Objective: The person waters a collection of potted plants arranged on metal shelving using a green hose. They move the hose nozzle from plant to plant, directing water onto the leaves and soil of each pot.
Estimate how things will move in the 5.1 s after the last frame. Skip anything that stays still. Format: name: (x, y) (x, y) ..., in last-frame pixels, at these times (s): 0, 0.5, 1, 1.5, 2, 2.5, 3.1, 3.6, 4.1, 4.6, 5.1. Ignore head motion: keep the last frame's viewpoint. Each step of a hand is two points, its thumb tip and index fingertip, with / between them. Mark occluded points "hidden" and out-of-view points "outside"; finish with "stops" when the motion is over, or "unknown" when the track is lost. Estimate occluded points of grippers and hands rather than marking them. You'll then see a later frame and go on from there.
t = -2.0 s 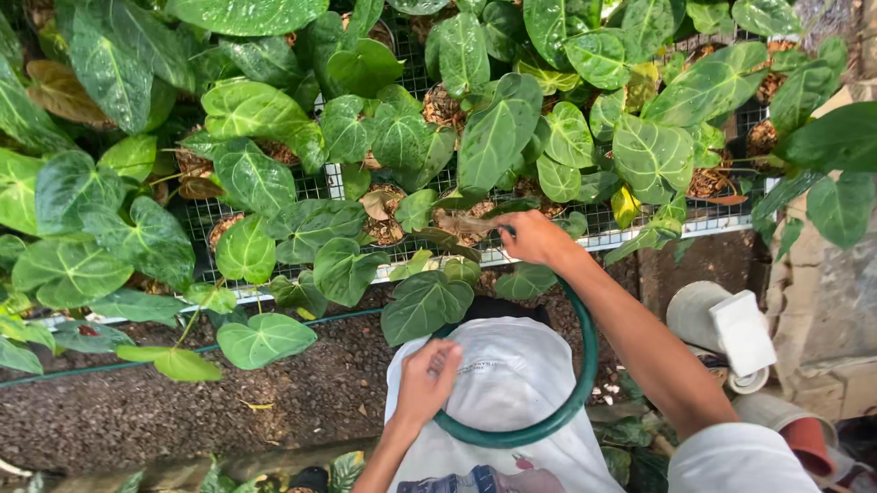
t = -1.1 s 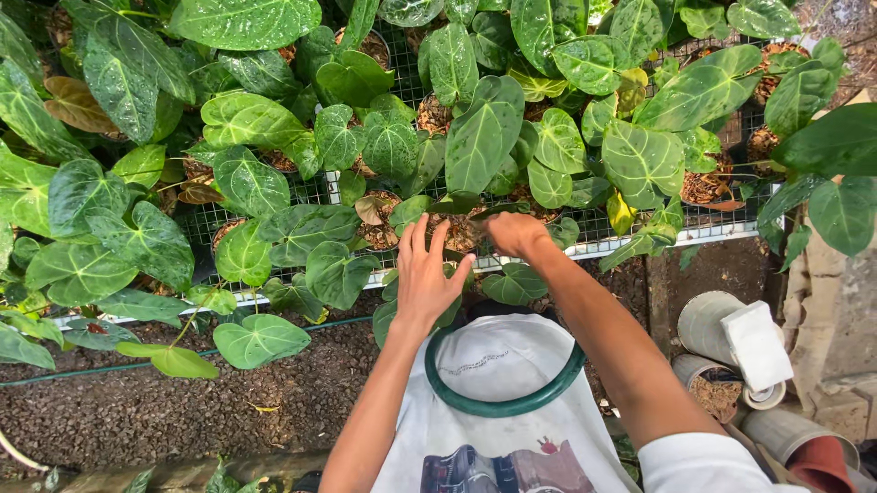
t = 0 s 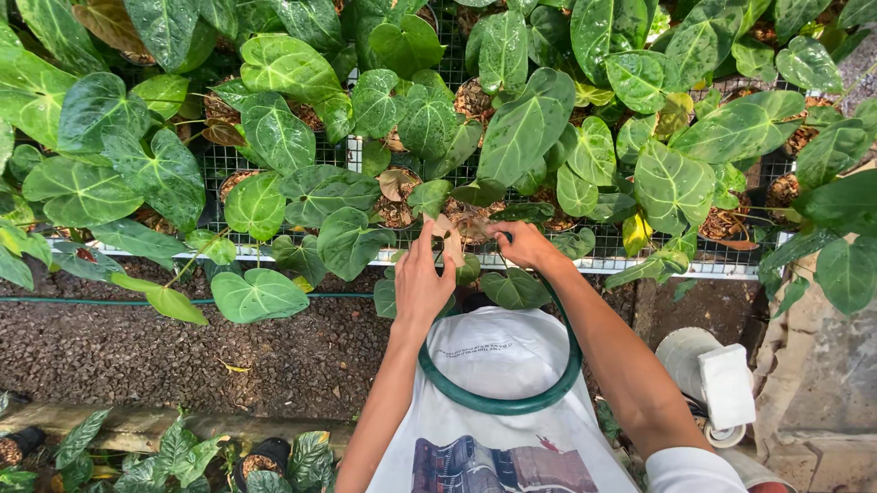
green garden hose: (548, 396) (554, 377) (546, 364) (545, 374) (543, 376) (550, 379) (550, 372) (549, 377) (553, 376) stops
right hand: (500, 237)/(491, 230) (511, 219)/(504, 210) (517, 214)/(510, 200) (501, 225)/(492, 215) (492, 227)/(482, 218) (498, 233)/(491, 224) (515, 229)/(509, 221) (500, 230)/(491, 221) (498, 228)/(488, 221) (511, 220)/(502, 208) (502, 224)/(491, 214)

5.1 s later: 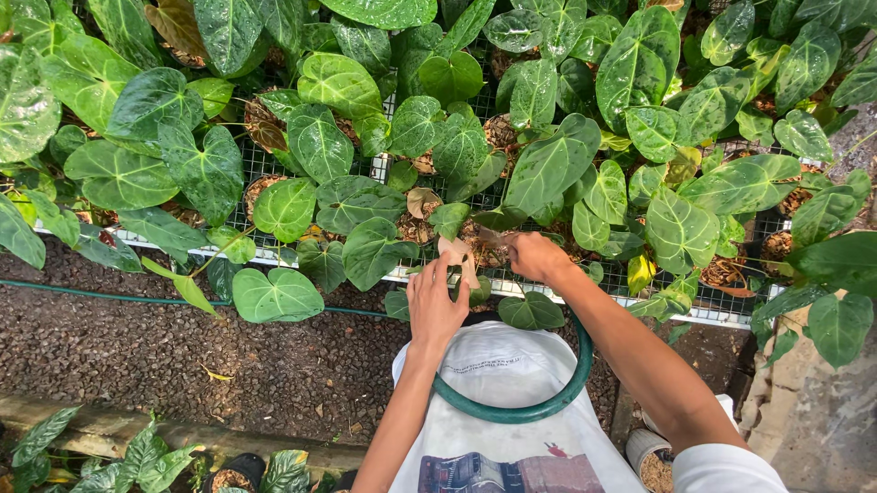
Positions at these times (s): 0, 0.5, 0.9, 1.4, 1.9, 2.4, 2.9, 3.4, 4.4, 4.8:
green garden hose: (558, 403) (540, 397) (527, 384) (471, 391) (439, 405) (423, 387) (433, 378) (443, 367) (442, 374) (428, 388)
left hand: (464, 283)/(444, 252) (464, 295)/(445, 263) (463, 302)/(430, 269) (429, 308)/(405, 262) (401, 309)/(400, 268) (369, 232)/(379, 219) (367, 237)/(344, 208) (388, 261)/(357, 210) (399, 264)/(368, 216) (399, 268)/(368, 220)
right hand: (515, 254)/(504, 243) (462, 232)/(451, 226) (451, 226)/(442, 219) (430, 231)/(425, 221) (438, 234)/(433, 226) (436, 229)/(432, 220) (439, 227)/(435, 220) (440, 213)/(436, 209) (444, 240)/(444, 233) (424, 242)/(427, 238)

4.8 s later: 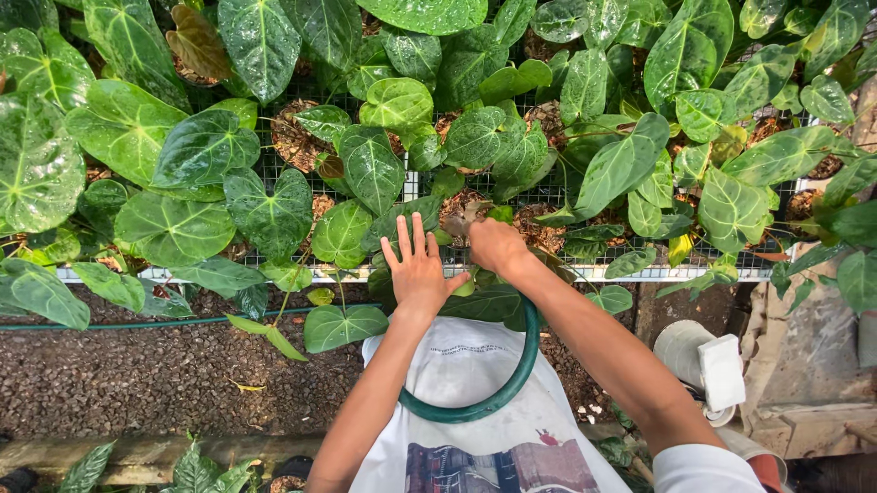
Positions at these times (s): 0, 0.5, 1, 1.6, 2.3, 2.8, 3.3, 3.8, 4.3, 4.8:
green garden hose: (510, 389) (512, 379) (522, 377) (533, 352) (502, 332) (523, 320) (574, 344) (560, 360) (533, 369) (536, 350)
left hand: (467, 279)/(426, 234) (470, 275)/(426, 231) (470, 274)/(426, 231) (477, 273)/(436, 230) (459, 262)/(447, 235) (479, 344)/(445, 351) (572, 355)/(556, 369) (536, 356)/(546, 363) (459, 162)/(463, 136) (451, 159)/(443, 134)
right hand: (481, 248)/(482, 242) (478, 230)/(480, 226) (492, 241)/(497, 236) (515, 210)/(511, 198) (486, 180)/(487, 178) (509, 160)/(504, 150) (485, 161)/(477, 142) (502, 181)/(493, 178) (513, 177)/(504, 169) (519, 167)/(510, 157)

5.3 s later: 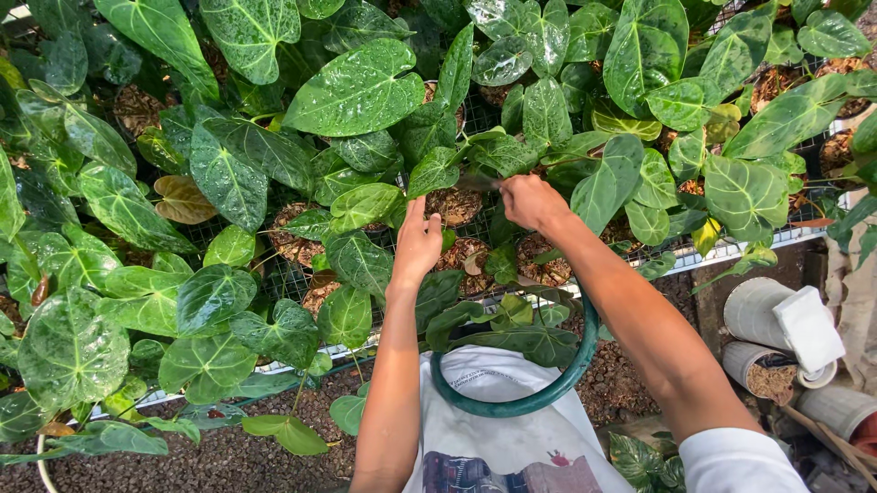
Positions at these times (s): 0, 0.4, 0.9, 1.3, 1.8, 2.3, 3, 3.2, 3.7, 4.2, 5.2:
green garden hose: (570, 378) (566, 381) (562, 379) (566, 377) (562, 374) (566, 375) (570, 373) (572, 372) (574, 377) (575, 388) (630, 358)
left hand: (437, 214)/(420, 193) (426, 219)/(416, 198) (422, 221)/(411, 199) (424, 221)/(413, 200) (425, 223)/(414, 201) (426, 221)/(414, 200) (428, 228)/(416, 206) (429, 230)/(418, 209) (464, 232)/(466, 207) (483, 217)/(477, 225) (607, 405)/(596, 429)
right hand: (509, 195)/(499, 187) (490, 194)/(477, 184) (478, 199)/(464, 192) (489, 204)/(476, 195) (483, 194)/(469, 185) (480, 196)/(466, 190) (501, 199)/(488, 193) (505, 202)/(490, 194) (506, 205)/(493, 197) (496, 214)/(483, 208) (554, 176)/(549, 170)

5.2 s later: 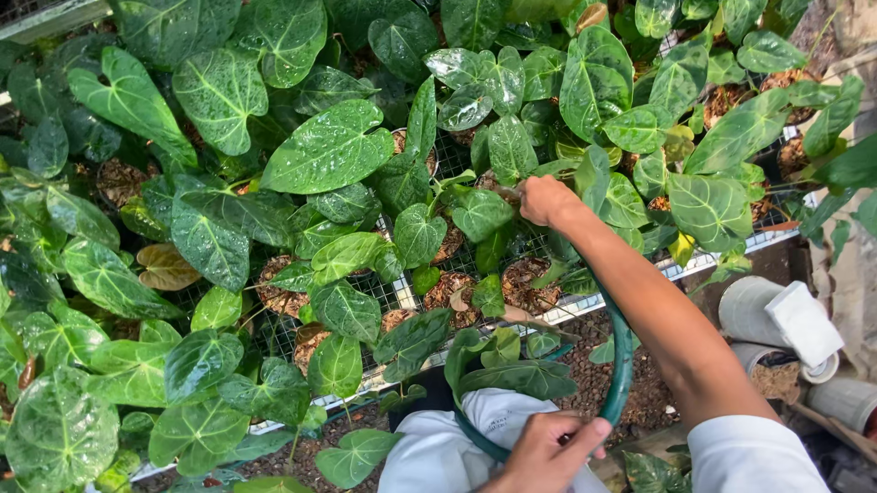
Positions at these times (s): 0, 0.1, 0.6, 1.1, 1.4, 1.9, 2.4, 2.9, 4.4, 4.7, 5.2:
green garden hose: (621, 378) (624, 379) (631, 386) (625, 385) (612, 393) (589, 398) (564, 399) (564, 393) (554, 344) (548, 333) (545, 330)
left hand: (601, 431)/(595, 455) (615, 431)/(609, 453) (610, 442)/(600, 461) (605, 437)/(594, 448) (601, 438)/(584, 448) (573, 412)/(564, 423) (544, 386)/(543, 382) (494, 321)/(497, 320) (532, 328)/(535, 335) (522, 312)/(526, 316) (477, 281)/(481, 281)
right hand: (528, 204)/(523, 199) (523, 208)/(522, 205) (533, 221)/(532, 214) (534, 220)/(527, 211) (524, 235)/(520, 224) (521, 224)/(515, 214) (522, 223)/(514, 213) (520, 228)/(515, 219) (501, 179)/(514, 172) (502, 181)/(512, 174) (512, 184)/(509, 184)

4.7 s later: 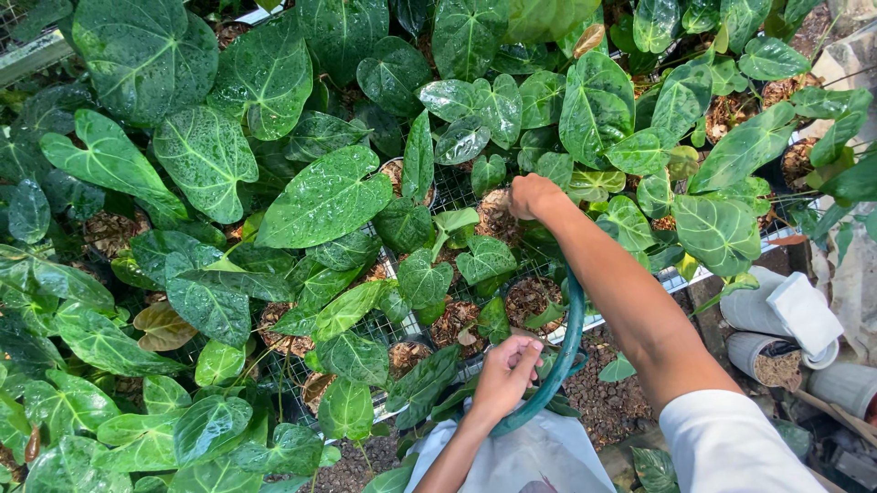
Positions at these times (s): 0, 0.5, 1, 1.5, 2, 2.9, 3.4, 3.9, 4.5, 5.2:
green garden hose: (563, 362) (560, 361) (566, 360) (600, 362) (613, 337) (602, 321) (581, 291) (580, 283) (574, 287) (564, 293)
left hand: (538, 348)/(541, 349) (491, 319)/(494, 316) (538, 421)/(522, 432) (572, 420)/(583, 452) (568, 387)/(568, 397) (481, 183)/(483, 176) (460, 148)/(451, 108) (451, 147)/(445, 110) (442, 154)/(442, 116) (438, 160)/(442, 122)
right hand: (508, 207)/(517, 198) (519, 211)/(516, 210) (518, 207)/(508, 199) (507, 206)/(501, 207) (532, 207)/(529, 206) (520, 158)/(509, 153) (500, 135)/(490, 129) (496, 125)/(486, 122) stops

